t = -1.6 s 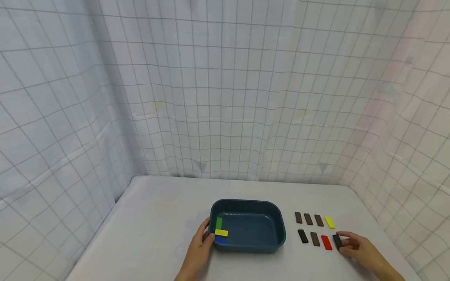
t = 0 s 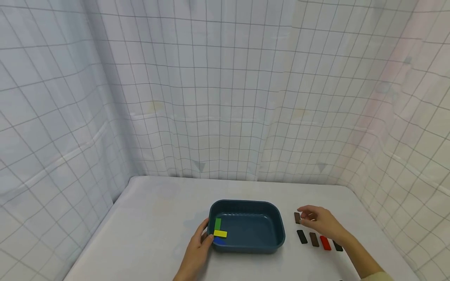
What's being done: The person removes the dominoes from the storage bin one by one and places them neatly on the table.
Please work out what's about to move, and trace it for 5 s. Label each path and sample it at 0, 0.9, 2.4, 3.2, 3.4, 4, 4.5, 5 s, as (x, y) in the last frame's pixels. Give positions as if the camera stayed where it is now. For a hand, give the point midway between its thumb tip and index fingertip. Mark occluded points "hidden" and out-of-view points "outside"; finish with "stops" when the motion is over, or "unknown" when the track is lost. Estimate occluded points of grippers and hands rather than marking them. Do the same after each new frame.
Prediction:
yellow domino: (220, 233) (220, 233) (221, 232) (221, 221) (223, 219) (229, 216) (238, 214) (248, 212)
right hand: (291, 216) (249, 209) (216, 231) (217, 223) (218, 220) (223, 218) (231, 215) (240, 213)

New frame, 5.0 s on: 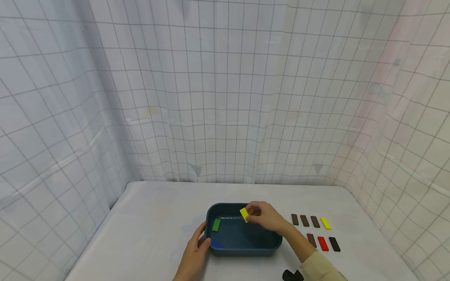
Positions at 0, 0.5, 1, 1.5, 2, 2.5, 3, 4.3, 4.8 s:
yellow domino: (245, 215) (251, 215) (258, 214) (265, 215) (276, 220) (286, 227) (298, 242) (305, 257) (304, 258)
right hand: (238, 215) (244, 215) (251, 215) (258, 216) (269, 220) (279, 227) (290, 243) (299, 258) (300, 259)

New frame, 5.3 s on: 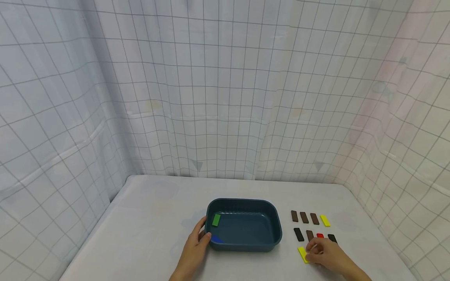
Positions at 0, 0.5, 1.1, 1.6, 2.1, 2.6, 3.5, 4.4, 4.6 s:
blue domino: (216, 240) (216, 240) (216, 240) (216, 240) (216, 240) (216, 240) (219, 235) (220, 230) (221, 230)
right hand: (298, 253) (297, 252) (293, 243) (274, 228) (249, 220) (224, 224) (208, 234) (208, 227) (208, 226)

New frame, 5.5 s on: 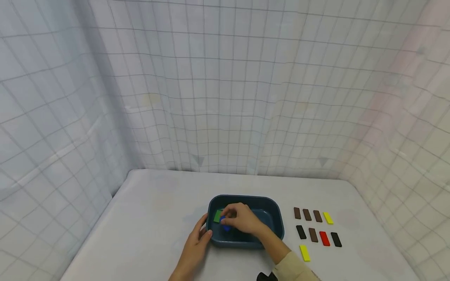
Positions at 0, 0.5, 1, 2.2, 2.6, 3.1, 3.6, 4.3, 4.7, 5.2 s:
blue domino: (226, 224) (239, 221) (257, 221) (306, 240) (317, 250) (320, 256) stops
right hand: (214, 219) (229, 217) (246, 216) (293, 233) (303, 241) (305, 249) (307, 247) (287, 229) (267, 217) (244, 213)

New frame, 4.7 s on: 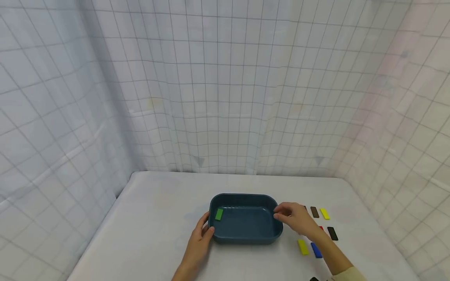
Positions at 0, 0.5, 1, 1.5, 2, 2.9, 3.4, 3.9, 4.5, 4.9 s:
green domino: (219, 214) (219, 214) (219, 214) (219, 214) (220, 213) (236, 209) (249, 213) (268, 215) (286, 221) (300, 227)
right hand: (266, 213) (244, 210) (219, 208) (212, 214) (212, 211) (227, 205) (240, 210) (259, 211) (277, 216) (292, 223)

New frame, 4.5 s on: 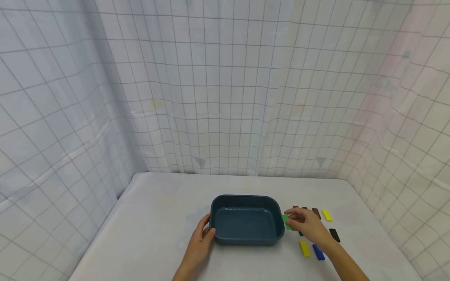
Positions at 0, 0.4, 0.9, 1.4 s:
green domino: (287, 222) (302, 228) (316, 238) (327, 249)
right hand: (278, 217) (293, 224) (307, 233) (315, 243)

